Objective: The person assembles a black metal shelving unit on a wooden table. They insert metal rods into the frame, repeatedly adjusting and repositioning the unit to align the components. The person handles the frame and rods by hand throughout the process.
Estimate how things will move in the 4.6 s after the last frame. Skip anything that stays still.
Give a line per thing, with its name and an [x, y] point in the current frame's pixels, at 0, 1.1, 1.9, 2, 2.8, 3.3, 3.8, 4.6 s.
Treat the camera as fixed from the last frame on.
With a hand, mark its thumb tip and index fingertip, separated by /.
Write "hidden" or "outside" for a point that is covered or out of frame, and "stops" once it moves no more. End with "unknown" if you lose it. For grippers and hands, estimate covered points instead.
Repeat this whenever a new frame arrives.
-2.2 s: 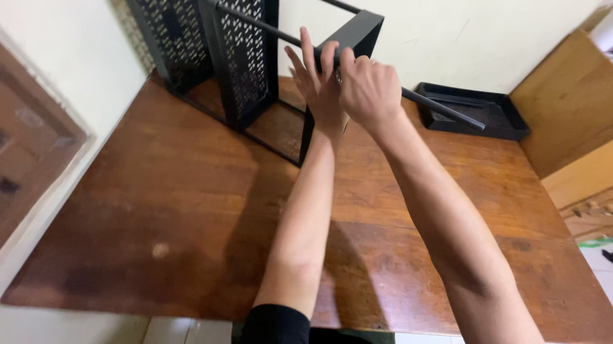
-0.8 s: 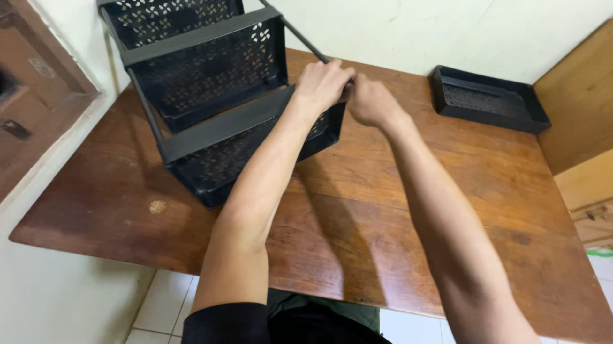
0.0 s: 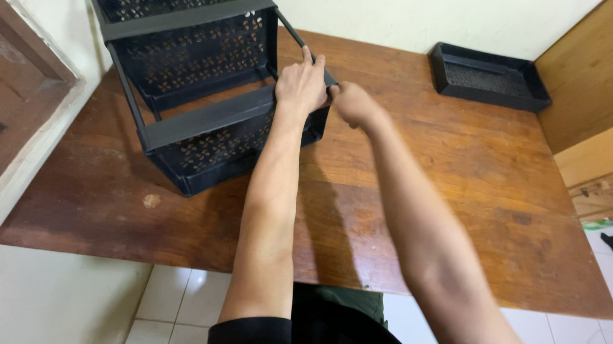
black three-tier shelving unit: [196, 59] [194, 65] [187, 60] [189, 60] [202, 54] [250, 95] [261, 80] [263, 82]
black metal rod: [356, 115] [360, 121] [372, 133] [372, 133] [409, 130] [461, 118] [464, 115] [465, 115]
left hand: [319, 91]/[316, 53] [330, 101]/[317, 57] [336, 99]/[316, 50] [337, 100]/[317, 51] [343, 113]/[355, 61] [404, 123]/[407, 76] [408, 120]/[405, 81] [418, 124]/[407, 84]
right hand: [335, 88]/[336, 96] [335, 98]/[345, 107] [409, 140]/[396, 121] [396, 145]/[396, 116] [416, 97]/[390, 110] [464, 103]/[441, 120] stops

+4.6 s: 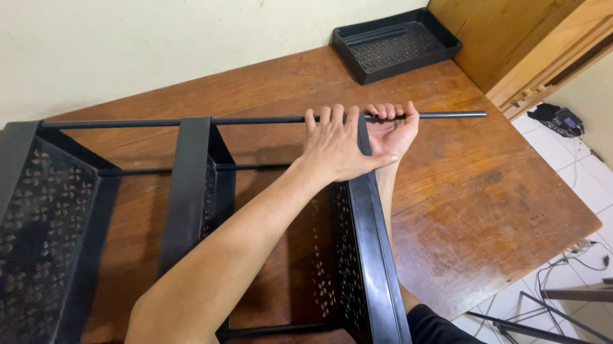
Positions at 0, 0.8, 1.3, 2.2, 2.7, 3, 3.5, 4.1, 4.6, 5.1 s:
black three-tier shelving unit: [196, 218] [196, 221] [185, 225] [67, 270] [70, 274] [69, 276] [71, 260] [79, 258] [114, 235] [148, 232]
black metal rod: [425, 116] [426, 118] [435, 130] [344, 198] [331, 195] [351, 203] [350, 207] [355, 204] stops
left hand: [392, 164]/[350, 118] [378, 166]/[353, 121] [374, 172]/[349, 115] [277, 178]/[234, 153] [270, 181]/[235, 158] [253, 180]/[232, 158] [258, 175]/[236, 148] [256, 174]/[242, 150] [272, 171]/[253, 145] [268, 172]/[256, 154]
right hand: [410, 99]/[401, 125] [411, 93]/[402, 121] [384, 136]/[386, 123] [281, 172]/[287, 188] [272, 180]/[285, 184] [286, 184]/[295, 184] [276, 183]/[291, 178] [286, 182]/[297, 178] [294, 181]/[300, 173] [295, 179]/[306, 176]

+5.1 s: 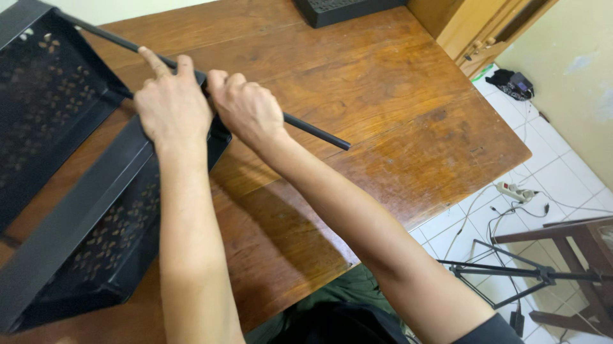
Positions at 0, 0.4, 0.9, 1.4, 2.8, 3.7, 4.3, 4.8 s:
black three-tier shelving unit: [53, 129] [64, 143] [77, 152] [43, 155] [52, 157] outside stops
black metal rod: [283, 117] [259, 105] [276, 112] [277, 107] [350, 115] [272, 79] [226, 61] [218, 58]
left hand: [190, 79]/[176, 57] [203, 85]/[171, 56] [193, 77]/[168, 58] [173, 72]/[169, 53] [200, 76]/[150, 37] [249, 134]/[252, 121] [185, 104]/[178, 85] [166, 96]/[164, 79]
right hand: [218, 87]/[231, 86] [205, 72]/[211, 85] [203, 75]/[216, 76] [205, 80]/[215, 77] [311, 71]/[319, 88] [302, 50]/[295, 46] [316, 34]/[312, 18] [312, 31]/[304, 15]

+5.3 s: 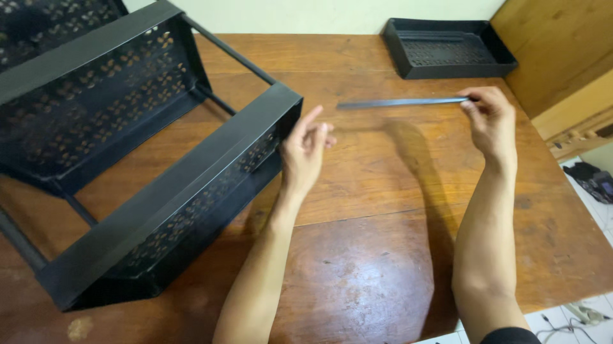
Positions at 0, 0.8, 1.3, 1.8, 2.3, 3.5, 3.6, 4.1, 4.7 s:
black three-tier shelving unit: [96, 105] [96, 105] [96, 105] [96, 105] [96, 105] [217, 95] [223, 93] [231, 97] [230, 97]
black metal rod: [404, 102] [442, 50] [444, 45] [431, 46] stops
left hand: [328, 132]/[327, 117] [349, 159]/[349, 145] [350, 157]/[348, 142] [349, 155]/[347, 141] [342, 183]/[349, 175] [335, 174]/[322, 160] [356, 164]/[341, 154] [389, 139]/[374, 133] [387, 134]/[367, 132]
right hand: [463, 105]/[463, 98] [480, 60]/[478, 57] [474, 50]/[485, 42] [457, 54]/[470, 42] [366, 118]/[357, 108] [363, 152]/[353, 124] [372, 136]/[365, 110] [405, 112]/[395, 106] [402, 110]/[391, 108]

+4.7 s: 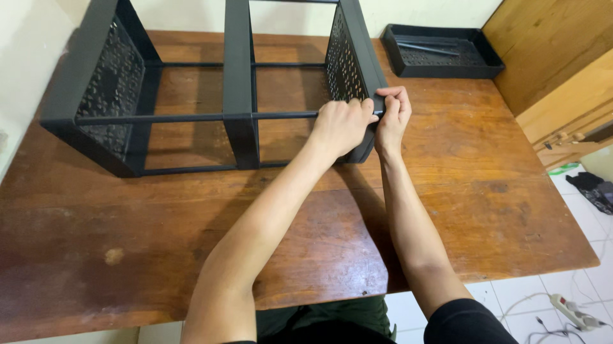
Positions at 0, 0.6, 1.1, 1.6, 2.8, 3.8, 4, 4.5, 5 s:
black three-tier shelving unit: [239, 88] [238, 92] [234, 91] [223, 94] [218, 82] stops
left hand: [375, 116]/[358, 115] [364, 117]/[363, 122] [363, 111]/[361, 118] [341, 135]/[337, 137] [327, 155]/[316, 152] [337, 147]/[325, 141] [345, 139]/[335, 147] [348, 139]/[333, 135] [345, 137]/[334, 138]
right hand: [391, 96]/[382, 94] [397, 101]/[384, 106] [396, 102]/[385, 115] [355, 148]/[351, 110] [340, 151]/[331, 117] [346, 151]/[333, 121] [351, 149]/[336, 120] [352, 143]/[345, 118] [353, 148]/[343, 120]

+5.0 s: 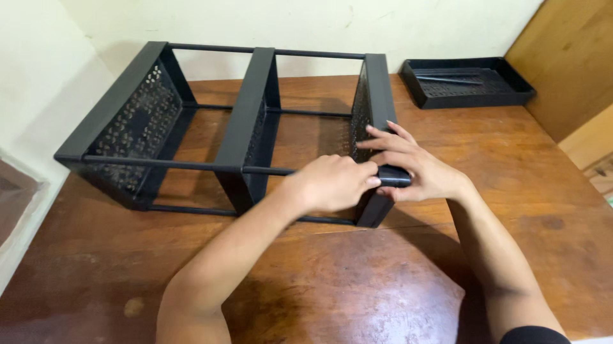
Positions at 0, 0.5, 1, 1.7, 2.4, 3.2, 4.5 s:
black three-tier shelving unit: [249, 129] [288, 137] [288, 137] [287, 139] [285, 143] [285, 146] [263, 142]
left hand: [374, 182]/[364, 182] [432, 137]/[424, 132] [434, 133]/[425, 140] [432, 140]/[422, 140] [441, 152]/[427, 153] [442, 171]/[429, 173] [402, 209]/[388, 218]
right hand: [383, 193]/[372, 165] [423, 129]/[459, 116] [423, 123]/[457, 120] [419, 127]/[454, 127] [443, 154]/[450, 138] [431, 121]/[434, 142] [403, 172]/[382, 172]

